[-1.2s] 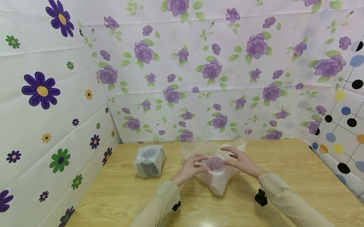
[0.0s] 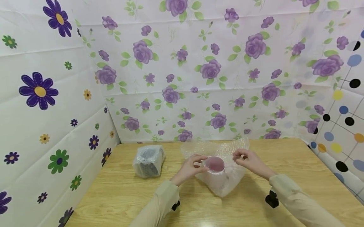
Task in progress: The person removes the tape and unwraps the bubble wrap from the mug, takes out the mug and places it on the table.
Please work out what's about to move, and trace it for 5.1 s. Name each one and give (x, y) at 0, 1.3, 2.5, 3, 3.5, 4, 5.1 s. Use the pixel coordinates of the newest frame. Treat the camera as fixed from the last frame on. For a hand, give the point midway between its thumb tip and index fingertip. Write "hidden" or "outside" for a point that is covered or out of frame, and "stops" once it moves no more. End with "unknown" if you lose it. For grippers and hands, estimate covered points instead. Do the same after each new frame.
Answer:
clear bubble wrap sheet: (218, 169) (226, 173) (227, 175) stops
right hand: (230, 158) (254, 183) (247, 172) (233, 164) (220, 160) (216, 160) (216, 161)

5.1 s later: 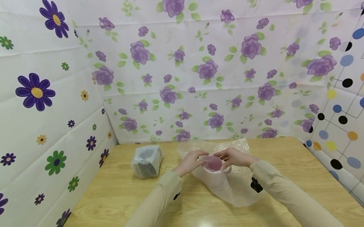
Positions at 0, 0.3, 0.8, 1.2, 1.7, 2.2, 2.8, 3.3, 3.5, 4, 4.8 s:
clear bubble wrap sheet: (224, 175) (225, 175) (224, 176) (222, 176) (219, 175) (217, 175) stops
left hand: (205, 156) (205, 156) (200, 156) (192, 159) (186, 163) (183, 172) (176, 178) stops
right hand: (214, 161) (214, 161) (214, 161) (214, 161) (214, 161) (214, 161) (214, 161) (214, 161) (214, 161) (214, 160) (221, 159)

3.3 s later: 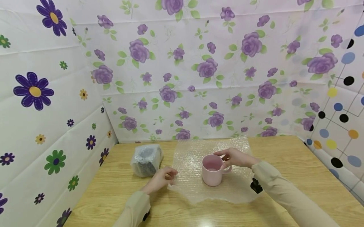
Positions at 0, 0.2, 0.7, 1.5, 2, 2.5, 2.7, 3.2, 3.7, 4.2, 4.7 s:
pink mug: (213, 170) (213, 170) (213, 170) (212, 170) (212, 170) (213, 170) (212, 170) (213, 170) (212, 170) (217, 168) (225, 162)
right hand: (214, 160) (214, 160) (214, 159) (221, 158) (223, 159) (222, 161) (222, 163) (221, 163) (222, 163) (225, 161) (235, 156)

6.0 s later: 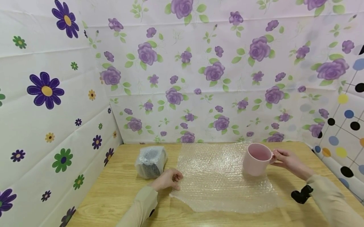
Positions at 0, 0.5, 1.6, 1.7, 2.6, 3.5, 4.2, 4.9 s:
pink mug: (258, 160) (267, 158) (279, 161) (279, 161) (280, 166) stops
right hand: (267, 154) (276, 154) (288, 157) stops

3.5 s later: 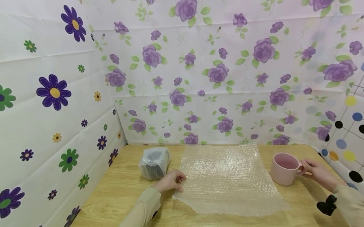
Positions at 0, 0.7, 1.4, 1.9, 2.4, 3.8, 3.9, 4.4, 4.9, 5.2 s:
left hand: (183, 183) (183, 183) (182, 183) (182, 184) (182, 184) (179, 168) (178, 167) (169, 161) (158, 155) (152, 154)
right hand: (295, 163) (294, 164) (293, 162) (296, 151) (289, 143) (241, 139) (238, 140) (221, 145) (201, 149) (189, 151)

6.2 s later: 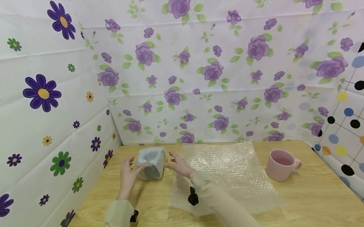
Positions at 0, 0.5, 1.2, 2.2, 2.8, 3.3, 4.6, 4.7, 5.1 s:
dark mug in bubble wrap: (151, 163) (151, 163) (151, 162) (152, 159) (160, 156) (172, 156) (206, 161) (207, 162) (207, 166)
left hand: (140, 159) (141, 161) (142, 160) (144, 157) (151, 152) (164, 151) (196, 154) (196, 154) (197, 160)
right hand: (165, 156) (160, 157) (159, 157) (160, 155) (168, 150) (180, 149) (212, 156) (213, 157) (214, 162)

